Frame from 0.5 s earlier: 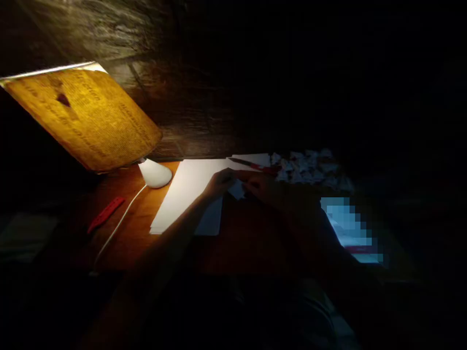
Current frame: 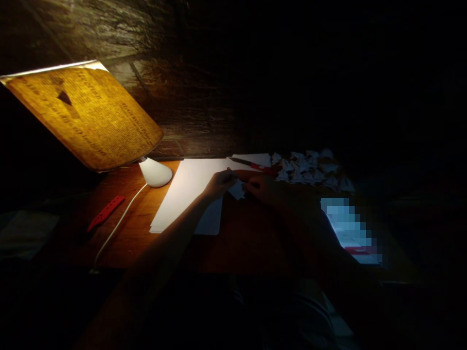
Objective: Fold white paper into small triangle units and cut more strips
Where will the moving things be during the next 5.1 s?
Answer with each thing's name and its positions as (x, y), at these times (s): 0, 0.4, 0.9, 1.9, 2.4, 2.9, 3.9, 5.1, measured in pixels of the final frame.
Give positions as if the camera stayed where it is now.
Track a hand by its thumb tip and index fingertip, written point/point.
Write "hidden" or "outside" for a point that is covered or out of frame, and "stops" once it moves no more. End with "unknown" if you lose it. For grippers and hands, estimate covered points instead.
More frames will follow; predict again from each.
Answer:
left hand: (238, 181)/(239, 180) (239, 181)/(240, 174) (241, 189)/(247, 185) (241, 191)/(244, 189) stops
right hand: (243, 185)/(246, 191) (247, 180)/(249, 187) (252, 181)/(249, 184) (252, 182)/(248, 184) (253, 182)/(252, 185) (251, 181)/(251, 184) stops

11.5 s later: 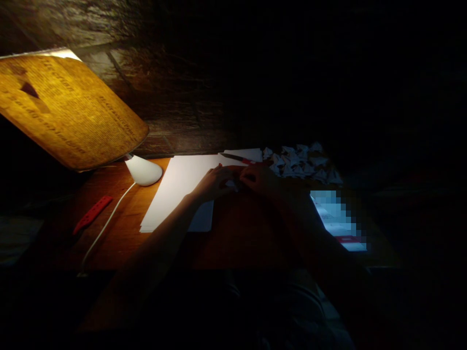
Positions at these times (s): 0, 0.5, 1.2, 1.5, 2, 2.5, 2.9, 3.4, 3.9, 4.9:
right hand: (241, 179)/(238, 181) (242, 183)/(237, 182) (244, 182)/(238, 183) (244, 182)/(237, 182) (248, 180)/(239, 184) (248, 181)/(241, 185) (240, 191)/(239, 185) stops

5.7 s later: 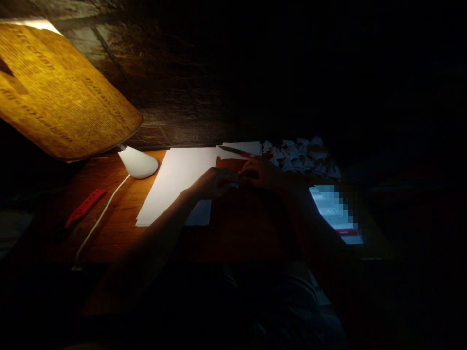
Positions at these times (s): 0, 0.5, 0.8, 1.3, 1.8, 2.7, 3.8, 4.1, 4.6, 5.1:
small folded white paper piece: (235, 183) (238, 180) (240, 180) stops
left hand: (230, 184)/(240, 184) (232, 182)/(238, 181) (237, 186)/(242, 186) (236, 185)/(243, 187) (237, 189)/(244, 187) (238, 190)/(244, 190) (237, 187)/(244, 189) (238, 187)/(243, 190) (237, 190)/(242, 191) (237, 192)/(243, 192)
right hand: (243, 179)/(238, 176) (246, 182)/(242, 182) (250, 183)/(246, 183) (248, 178)/(243, 180) stops

